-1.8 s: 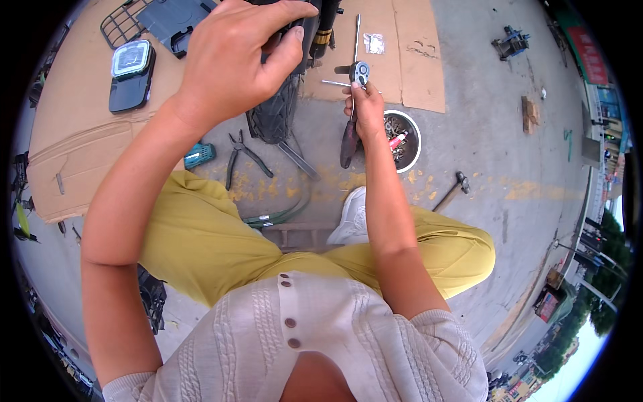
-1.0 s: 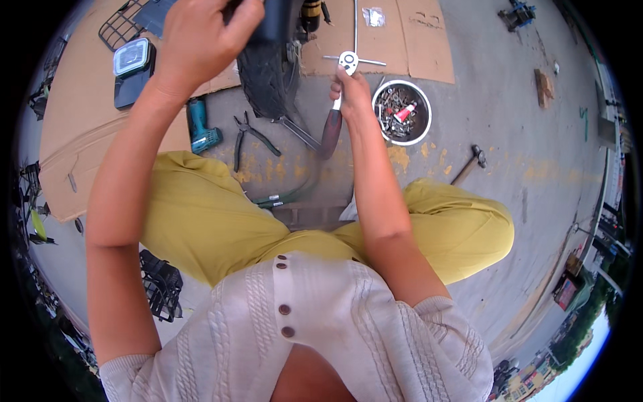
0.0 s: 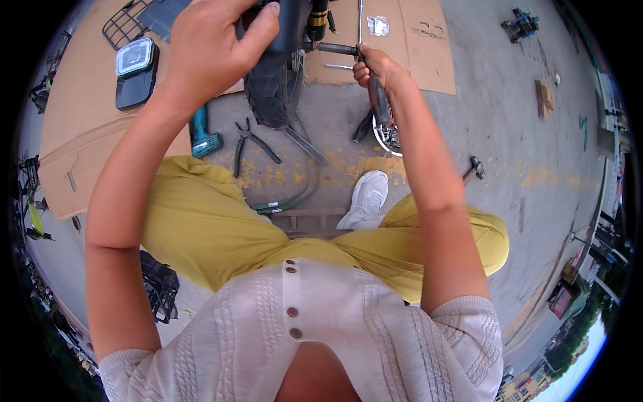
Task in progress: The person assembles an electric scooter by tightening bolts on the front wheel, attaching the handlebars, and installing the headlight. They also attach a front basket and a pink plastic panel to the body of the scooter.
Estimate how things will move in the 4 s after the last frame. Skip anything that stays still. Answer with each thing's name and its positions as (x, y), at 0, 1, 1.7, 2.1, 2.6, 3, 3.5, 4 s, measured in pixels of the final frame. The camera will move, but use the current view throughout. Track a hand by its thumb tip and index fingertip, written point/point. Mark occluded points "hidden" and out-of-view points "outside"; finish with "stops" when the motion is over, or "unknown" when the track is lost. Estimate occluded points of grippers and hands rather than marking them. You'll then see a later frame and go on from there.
ratchet wrench with socket: (371, 80) (369, 66) (365, 83) (365, 87) (359, 92) (358, 96) hidden hidden
left hand: (270, 7)/outside (278, 11)/outside (279, 27)/(282, 21) (281, 25)/(281, 20) (278, 29)/(288, 21) (284, 30)/(291, 25) (310, 53)/(301, 41) (318, 63)/(318, 52)
right hand: (360, 44)/(355, 57) (354, 64)/(359, 68) (355, 75)/(357, 83) (359, 85)/(356, 89) (350, 97)/(353, 101) (348, 104)/(357, 106) (360, 105)/(365, 106) (359, 102)/(361, 106)

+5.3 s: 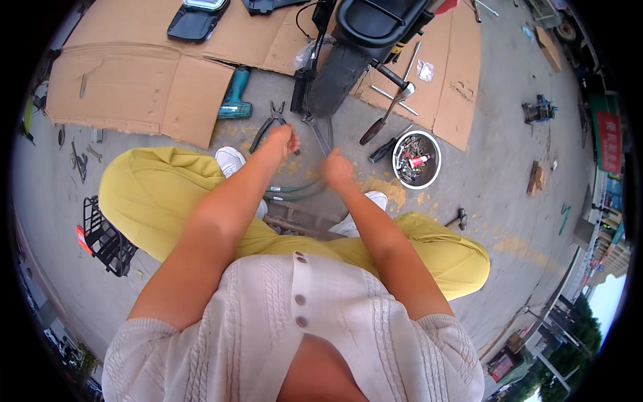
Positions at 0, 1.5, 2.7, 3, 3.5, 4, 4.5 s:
steel adjustable wrench: (320, 139) (264, 143) (268, 116) (268, 109) (269, 97) (286, 83) (291, 86)
left hand: (290, 126)/(295, 132) (303, 100)/(308, 106) (306, 87)/(309, 93) (305, 81)/(309, 87) (312, 77)/(314, 83) (328, 58)/(319, 54) (331, 56)/(326, 53)
right hand: (326, 164)/(337, 154) (290, 165)/(295, 170) (287, 150)/(288, 150) (286, 146)/(289, 148) (285, 139)/(287, 143) (282, 162)/(279, 157) (294, 163)/(293, 159)

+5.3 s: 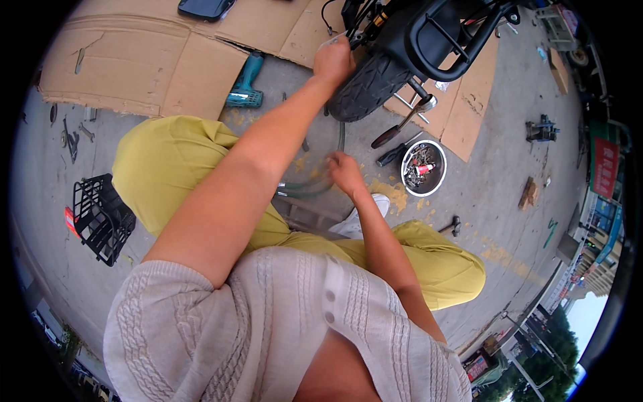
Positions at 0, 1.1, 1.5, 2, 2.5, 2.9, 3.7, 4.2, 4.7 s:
ratchet wrench with socket: (404, 123) (401, 123) (402, 124) (413, 134) (432, 133) (416, 131) (429, 130) (416, 134) (412, 133)
steel adjustable wrench: (331, 96) (328, 97) (332, 91) (315, 93) (300, 96) hidden hidden hidden hidden
left hand: (354, 53)/(343, 47) (348, 54)/(344, 48) (348, 51)/(346, 47) (332, 43)/(337, 50) (337, 42)/(344, 42) (317, 51)/(326, 50) (340, 53)/(340, 55) (332, 60)/(334, 63) (353, 59)/(342, 62)
right hand: (329, 161)/(326, 159) (362, 150)/(365, 145) (375, 138)/(384, 138) (386, 142)/(390, 144) (405, 136)/(403, 141) (390, 140)/(393, 145) (411, 138)/(410, 144) (394, 143)/(397, 149) (394, 143)/(398, 147)

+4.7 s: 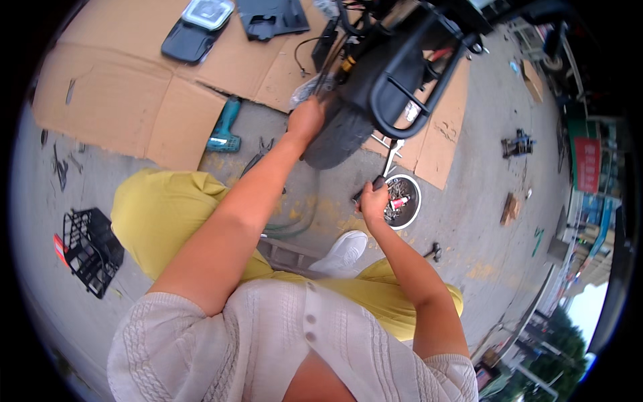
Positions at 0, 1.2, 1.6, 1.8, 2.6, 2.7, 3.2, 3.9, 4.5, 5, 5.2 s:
ratchet wrench with socket: (385, 172) (377, 211) (366, 212) (383, 180) (371, 164) (371, 166) (398, 175) (390, 165) (393, 164) (389, 170) (393, 167)
steel adjustable wrench: hidden (305, 148) (311, 148) (304, 148) (286, 148) (284, 151) stops
left hand: (326, 102)/(315, 106) (327, 120)/(326, 117) (326, 121)/(325, 117) (324, 111)/(318, 110) (306, 97)/(317, 101) (303, 98)/(316, 102) (313, 106)/(315, 103) stops
right hand: (369, 182)/(373, 185) (382, 191)/(382, 199) (373, 192)/(376, 191) (368, 184)/(366, 187) (361, 169)/(362, 173) (362, 171)/(361, 176) (400, 159)/(388, 170) (402, 138)/(390, 139) stops

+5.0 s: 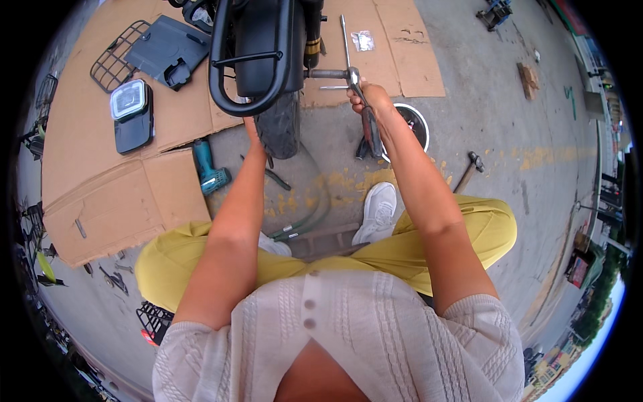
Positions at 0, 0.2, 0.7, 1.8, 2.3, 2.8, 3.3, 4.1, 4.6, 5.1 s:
ratchet wrench with socket: (366, 111) (369, 105) (369, 106) (351, 112) (361, 119) (383, 102) (377, 117) (374, 115) (372, 124) (369, 121)
left hand: (257, 104)/(265, 101) (257, 103)/(265, 101) (258, 105)/(266, 103) (254, 107)/(262, 107) (262, 99)/(265, 101) (277, 95)/(272, 100) (277, 95)/(272, 101) (277, 97)/(271, 103) (273, 97)/(268, 102) (266, 97)/(263, 99)
right hand: (361, 77)/(351, 87) (359, 77)/(349, 83) (359, 82)/(351, 86) (337, 127)/(339, 134) (348, 144)/(351, 150) (379, 112)/(386, 111) (353, 124)/(353, 125) (367, 144)/(368, 142) (355, 137)/(356, 140) (353, 151)/(358, 155)

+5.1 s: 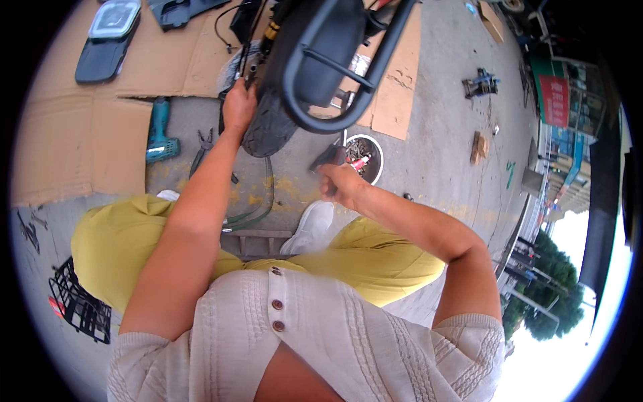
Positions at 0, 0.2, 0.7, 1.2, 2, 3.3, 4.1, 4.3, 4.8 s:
ratchet wrench with socket: (343, 145) (349, 143) (319, 131) (318, 130) (332, 141) (320, 125) (312, 126) (325, 123) (332, 146)
steel adjustable wrench: hidden hidden hidden hidden hidden (217, 113) (208, 130) (206, 149) (235, 177)
left hand: (249, 81)/(243, 81) (246, 85)/(243, 81) (240, 88)/(239, 84) (245, 89)/(244, 85) (245, 88)/(242, 85) (232, 77)/(231, 75) (196, 102)/(202, 113) (195, 122)/(201, 131) (232, 162)/(234, 169)
right hand: (317, 167)/(321, 173) (325, 165)/(331, 171) (299, 149)/(302, 150) (301, 146)/(301, 153) (310, 162)/(312, 173) (300, 143)/(304, 147) (293, 135)/(297, 139) (304, 137)/(308, 141) (311, 135)/(314, 145)

